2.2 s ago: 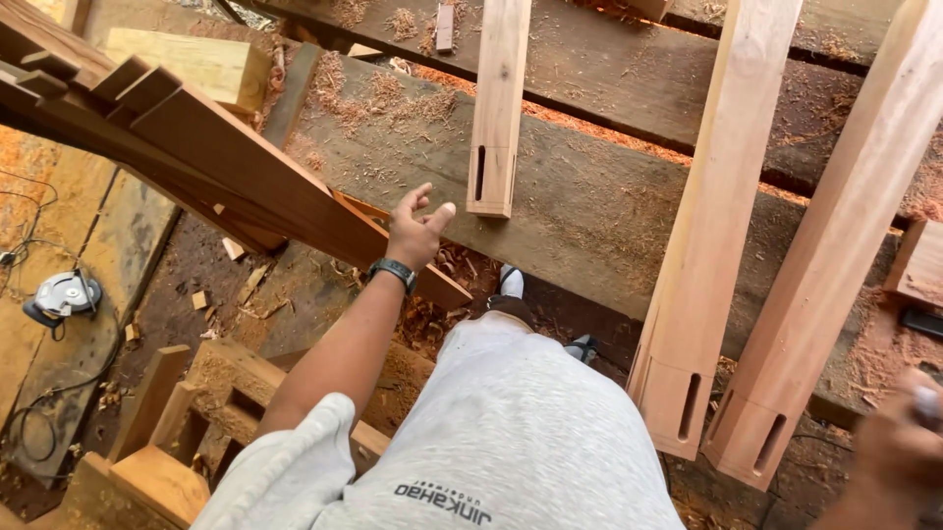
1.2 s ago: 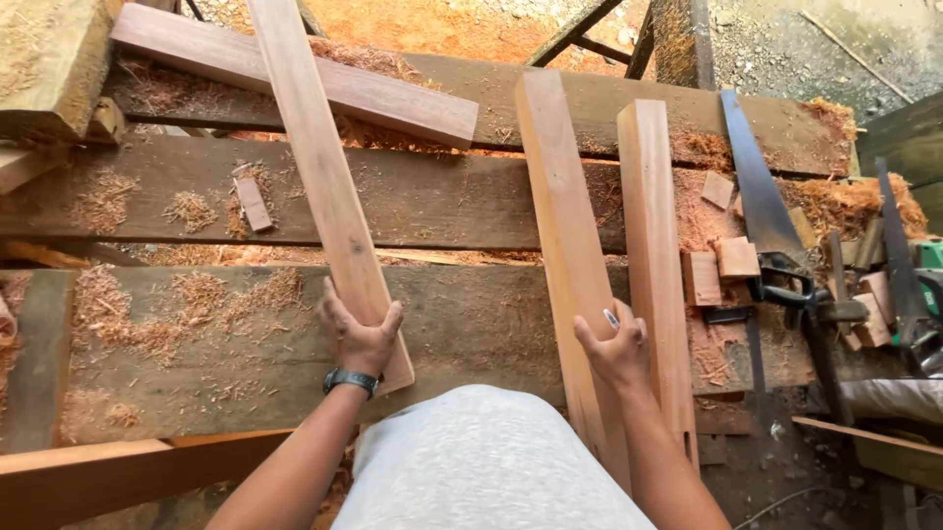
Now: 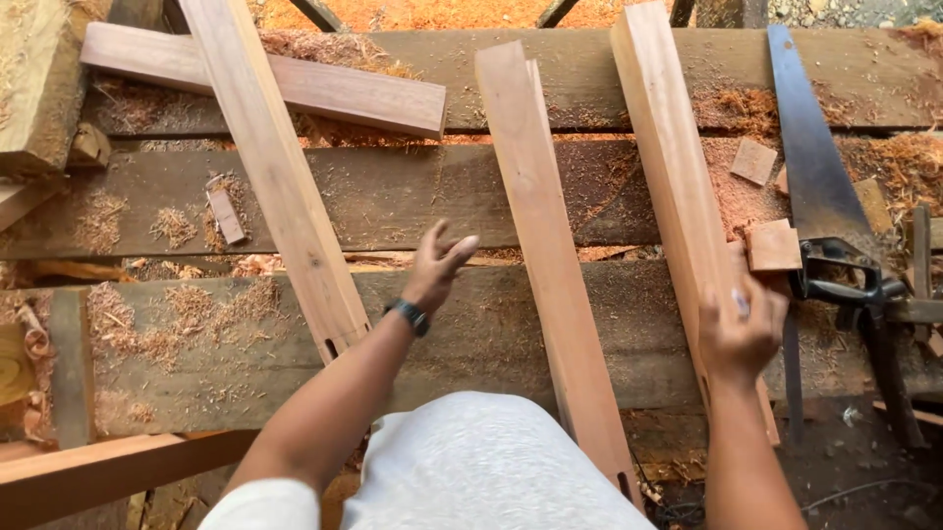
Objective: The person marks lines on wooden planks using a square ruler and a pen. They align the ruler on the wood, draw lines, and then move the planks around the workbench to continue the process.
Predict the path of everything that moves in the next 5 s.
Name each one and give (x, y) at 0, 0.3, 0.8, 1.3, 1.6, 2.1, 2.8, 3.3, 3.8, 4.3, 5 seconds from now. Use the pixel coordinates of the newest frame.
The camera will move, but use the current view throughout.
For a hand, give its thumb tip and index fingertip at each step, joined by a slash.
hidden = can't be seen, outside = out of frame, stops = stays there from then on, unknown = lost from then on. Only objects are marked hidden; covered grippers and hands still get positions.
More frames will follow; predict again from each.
pale knotted wooden plank with mortise slots: (271, 162) (271, 162) (271, 162) (271, 162) (271, 162) (271, 162) (271, 162) (271, 162) (284, 191) (306, 227) (406, 289)
tapered reddish wooden plank with mortise slots: (553, 277) (562, 283) (555, 275) (668, 271) (729, 292) (760, 263) (536, 314) stops
blue and white pen: (740, 302) (678, 489) hidden hidden hidden (781, 491) (815, 336) hidden hidden hidden hidden
left hand: (477, 243)/(448, 221) (546, 233)/(528, 208) (539, 235)/(543, 227) (648, 222)/(621, 189) (694, 229)/(627, 201) (709, 194)/(663, 220) (496, 229)/(478, 218) (265, 301)/(261, 319) (338, 319)/(305, 316) (353, 314)/(311, 304) (390, 263)/(404, 240)
right hand: (708, 294)/(729, 295) (677, 475)/(664, 487) (639, 480)/(611, 459) (727, 478)/(711, 460) (753, 512)/(760, 509) (812, 485)/(754, 460) (809, 348)/(815, 330) (673, 250)/(682, 246) (480, 340)/(483, 317) (401, 354)/(414, 319) (512, 407)/(529, 391)

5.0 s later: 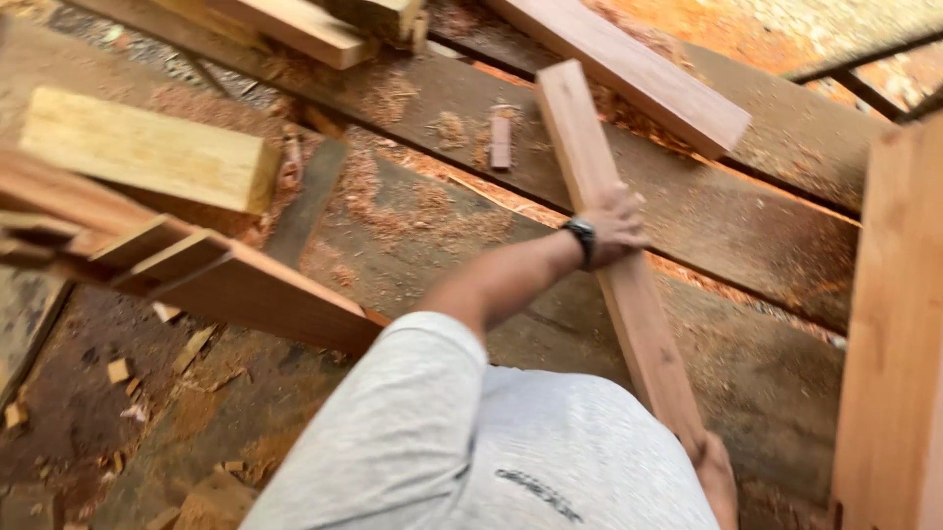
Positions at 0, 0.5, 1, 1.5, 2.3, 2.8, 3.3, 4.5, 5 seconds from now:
pale knotted wooden plank with mortise slots: (626, 280) (537, 328) (548, 265) (507, 310) (490, 282) (520, 290) (546, 316) stops
left hand: (622, 250)/(651, 236) (538, 322)/(550, 314) (515, 264)/(538, 239) (480, 311)/(504, 280) (535, 337)/(564, 291) (609, 365)/(627, 317) (591, 336)/(599, 300) unknown

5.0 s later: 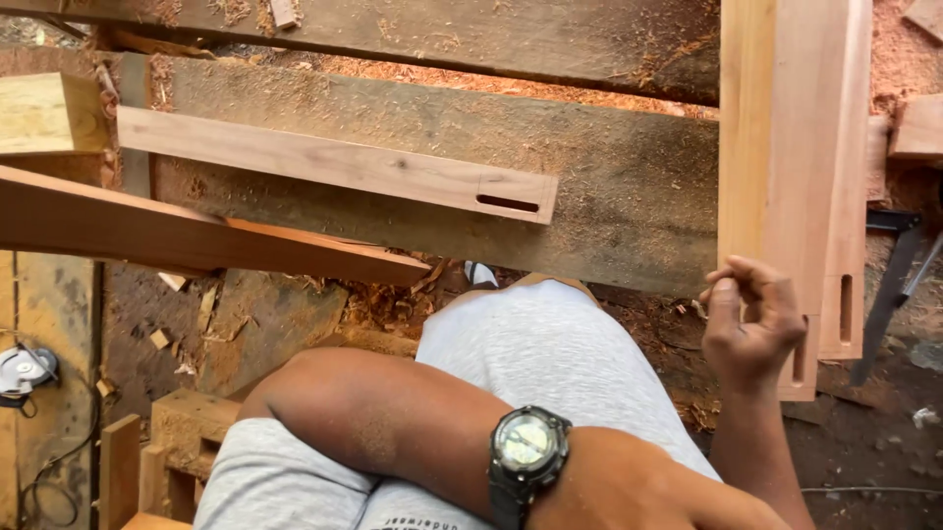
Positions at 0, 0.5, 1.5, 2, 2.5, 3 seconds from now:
right hand: (729, 278)/(731, 264) (618, 284)/(619, 265) (420, 180)/(398, 172) (488, 207)/(476, 196) (517, 160)/(515, 161) (500, 175)/(501, 166)

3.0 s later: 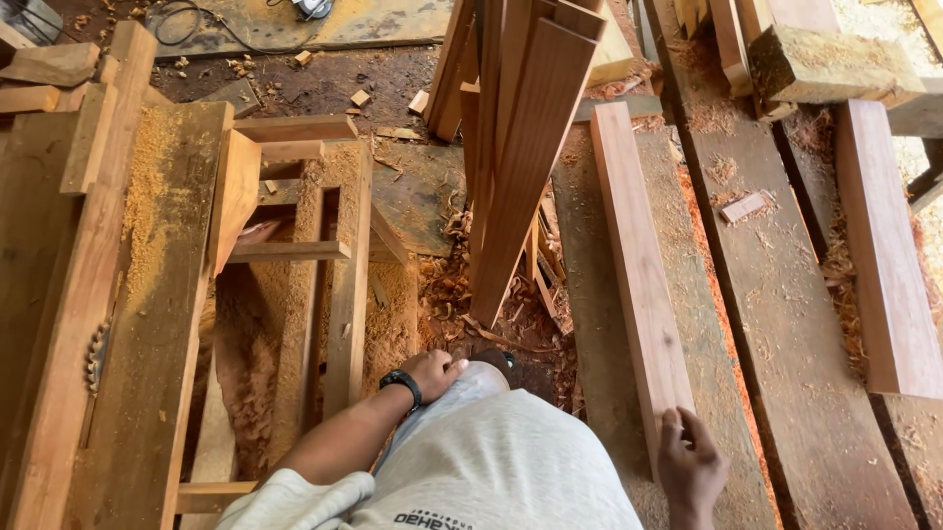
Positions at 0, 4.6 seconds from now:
left hand: (467, 361)/(443, 381) outside
right hand: (675, 414)/(678, 410) outside

